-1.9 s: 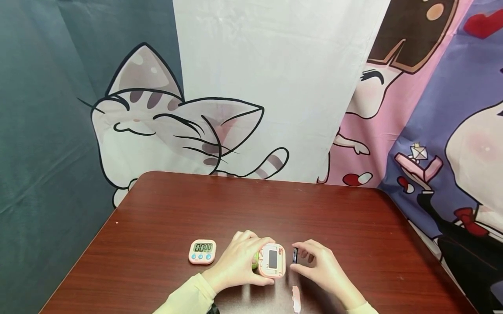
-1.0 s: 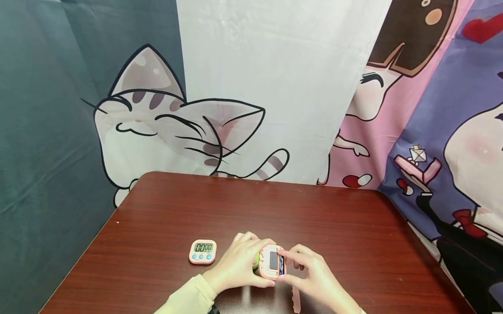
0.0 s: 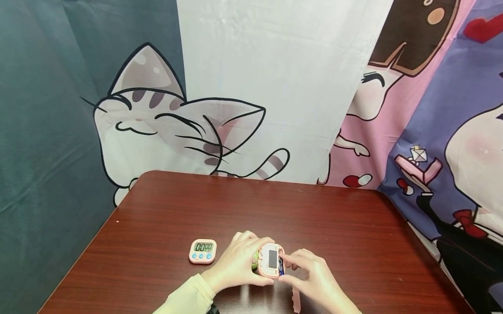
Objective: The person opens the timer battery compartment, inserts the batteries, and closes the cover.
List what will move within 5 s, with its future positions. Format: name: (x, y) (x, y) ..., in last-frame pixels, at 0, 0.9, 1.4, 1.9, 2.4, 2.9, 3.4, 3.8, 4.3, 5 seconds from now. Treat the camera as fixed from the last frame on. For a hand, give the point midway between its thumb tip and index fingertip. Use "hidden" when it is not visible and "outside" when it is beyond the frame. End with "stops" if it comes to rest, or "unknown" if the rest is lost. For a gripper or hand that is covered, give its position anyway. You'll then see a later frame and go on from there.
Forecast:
pink battery cover: (296, 300) (296, 300) (296, 300) (296, 300) (296, 300) (296, 300) (295, 298) (295, 297) (295, 293) (291, 280)
left hand: (274, 267) (276, 274) (278, 276) (277, 277) (276, 275) (273, 269) stops
right hand: (279, 270) (279, 269) (281, 271) (280, 270) (280, 269) (282, 271) (289, 299) (291, 305) (293, 301) (287, 278)

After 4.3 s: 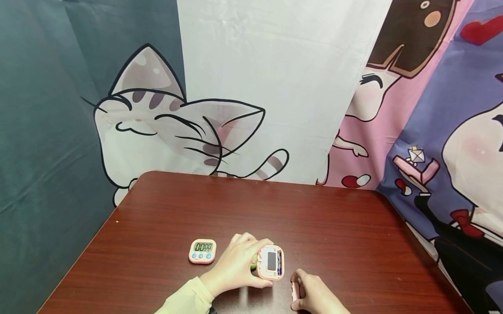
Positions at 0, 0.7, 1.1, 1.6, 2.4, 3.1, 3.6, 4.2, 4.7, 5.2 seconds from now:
pink digital timer: (270, 262) (269, 261) (270, 262) (272, 268) (272, 271) (273, 273) (273, 268) (272, 262) stops
pink battery cover: (295, 292) (290, 279) (289, 267) (284, 266) (283, 271) (284, 273) (284, 268) (282, 261) (283, 260) hidden
left hand: (273, 269) (272, 268) (272, 268) (273, 273) (275, 276) (276, 277) (276, 273) (274, 268) (273, 267) (271, 258)
right hand: (292, 300) (286, 277) (287, 263) (283, 261) (280, 270) (283, 274) (283, 269) (282, 271) (282, 269) (283, 266)

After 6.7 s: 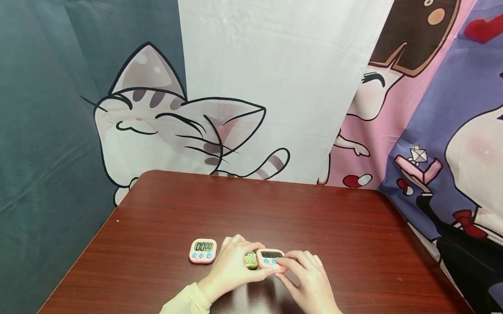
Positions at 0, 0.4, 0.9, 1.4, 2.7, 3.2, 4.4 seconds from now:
pink digital timer: (271, 260) (273, 259) (273, 260) (277, 260) (285, 259) (285, 261) hidden
right hand: (275, 271) (275, 267) (279, 265) (281, 265) (289, 263) (290, 264) unknown

